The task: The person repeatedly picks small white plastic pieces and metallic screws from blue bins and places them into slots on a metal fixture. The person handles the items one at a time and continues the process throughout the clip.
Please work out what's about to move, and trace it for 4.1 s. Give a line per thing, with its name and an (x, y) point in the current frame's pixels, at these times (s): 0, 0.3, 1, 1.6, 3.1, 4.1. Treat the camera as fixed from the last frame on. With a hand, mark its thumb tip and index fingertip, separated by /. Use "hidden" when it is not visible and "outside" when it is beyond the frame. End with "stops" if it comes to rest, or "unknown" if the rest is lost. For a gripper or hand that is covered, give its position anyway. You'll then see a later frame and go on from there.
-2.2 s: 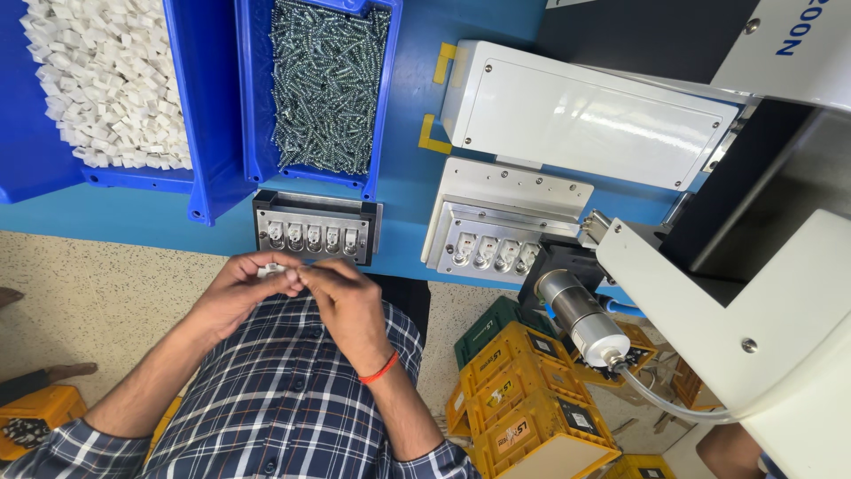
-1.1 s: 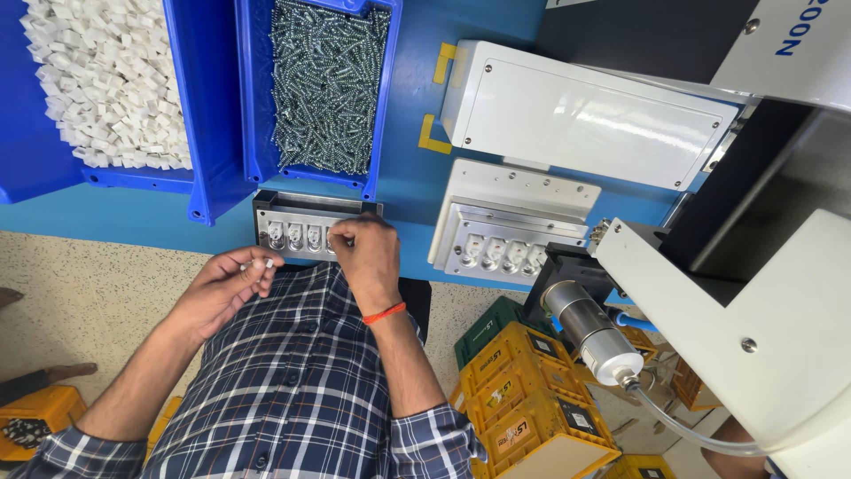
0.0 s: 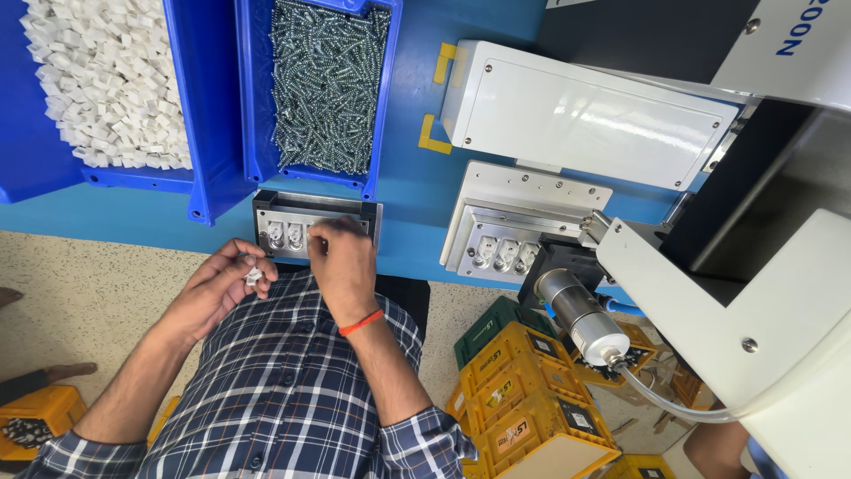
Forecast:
handful of small white plastic pieces: (253, 275) (252, 265) (256, 264) (239, 269) (135, 227) hidden
left hand: (248, 257)/(264, 257) (249, 257)/(268, 261) (253, 265)/(278, 254) (227, 251)/(266, 248) (145, 219)/(143, 215) (309, 250)/(305, 230)
right hand: (314, 239)/(312, 234) (314, 233)/(312, 232) (303, 241)/(301, 231) (293, 236)/(290, 228) (272, 235)/(269, 228) (326, 238)/(324, 225)

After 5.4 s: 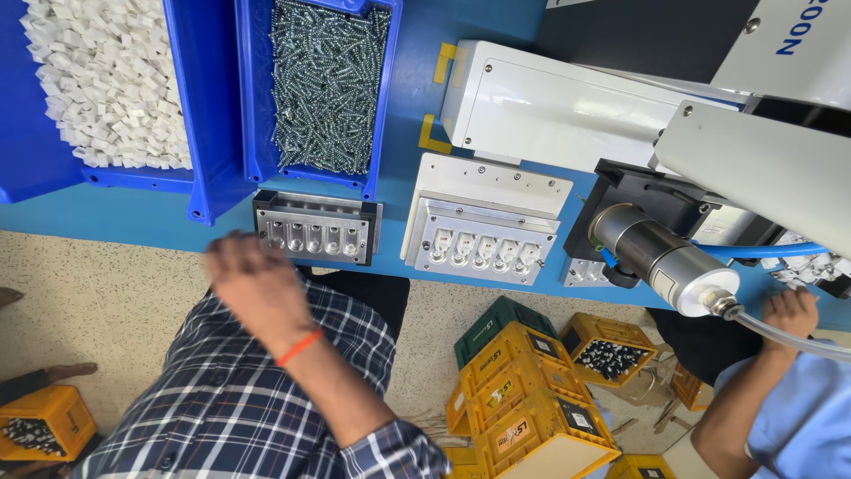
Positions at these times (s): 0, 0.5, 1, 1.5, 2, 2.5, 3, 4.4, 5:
metal fixture plate with five slots: (312, 236) (311, 253) (482, 266) (610, 276) stops
metal fixture plate with five slots: (484, 249) (484, 249) (484, 249) (500, 265) (314, 251) (311, 240) stops
handful of metal screws: hidden hidden hidden hidden hidden hidden (337, 145) (253, 234) (231, 266)
left hand: (272, 253)/(262, 223) (238, 238)/(232, 221) (465, 296)/(471, 227) (461, 262)/(484, 234) (304, 273)/(310, 221) (320, 276)/(308, 223) (257, 280)/(271, 252) (246, 234)/(264, 233) (224, 263)/(237, 267)
right hand: (230, 258)/(218, 231) (290, 251)/(285, 222) (512, 289)/(526, 262) (589, 283)/(611, 266) (471, 292)/(476, 286) (319, 168)/(309, 131) (335, 157)/(336, 129) (342, 270)/(339, 254) (418, 214)/(419, 200)

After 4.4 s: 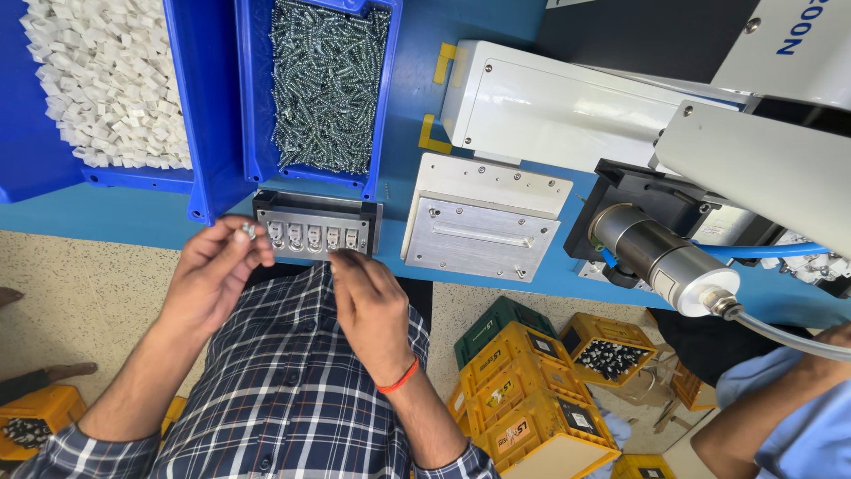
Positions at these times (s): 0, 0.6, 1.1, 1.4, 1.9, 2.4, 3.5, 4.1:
handful of metal screws: (249, 232) (227, 264) (234, 269) (246, 275) (240, 289) (243, 295) (242, 276) (250, 269)
left hand: (241, 232)/(260, 230) (220, 261)/(233, 264) (228, 267)/(244, 264) (243, 278)/(260, 270) (248, 294)/(255, 286) (269, 312)/(276, 298) (245, 273)/(254, 262) (257, 270)/(269, 260)
right hand: (338, 268)/(334, 251) (415, 211)/(415, 198) (404, 255)/(405, 246) (365, 268)/(367, 259) (357, 248)/(353, 239) (285, 307)/(273, 293) (334, 251)/(338, 247) (282, 291)/(277, 284)

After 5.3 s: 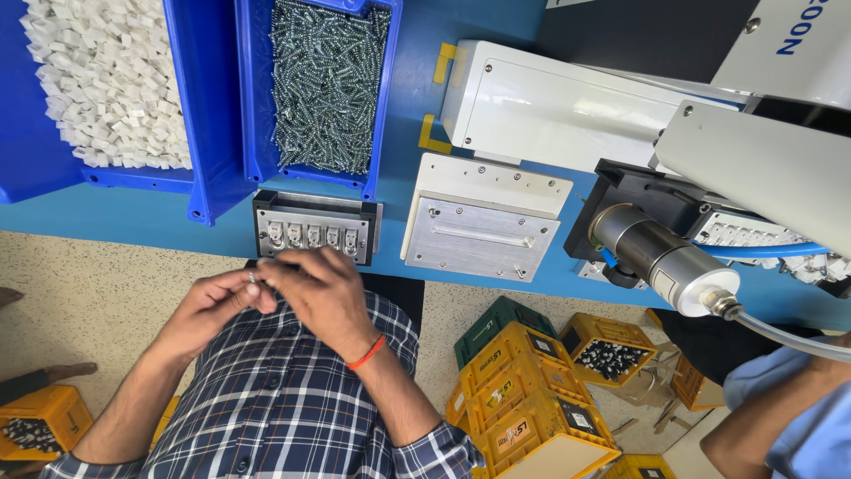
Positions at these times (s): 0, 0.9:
handful of metal screws: (251, 278) (235, 268)
left hand: (255, 289)/(275, 284) (230, 269)/(244, 265)
right hand: (274, 281)/(269, 267) (297, 254)/(294, 241)

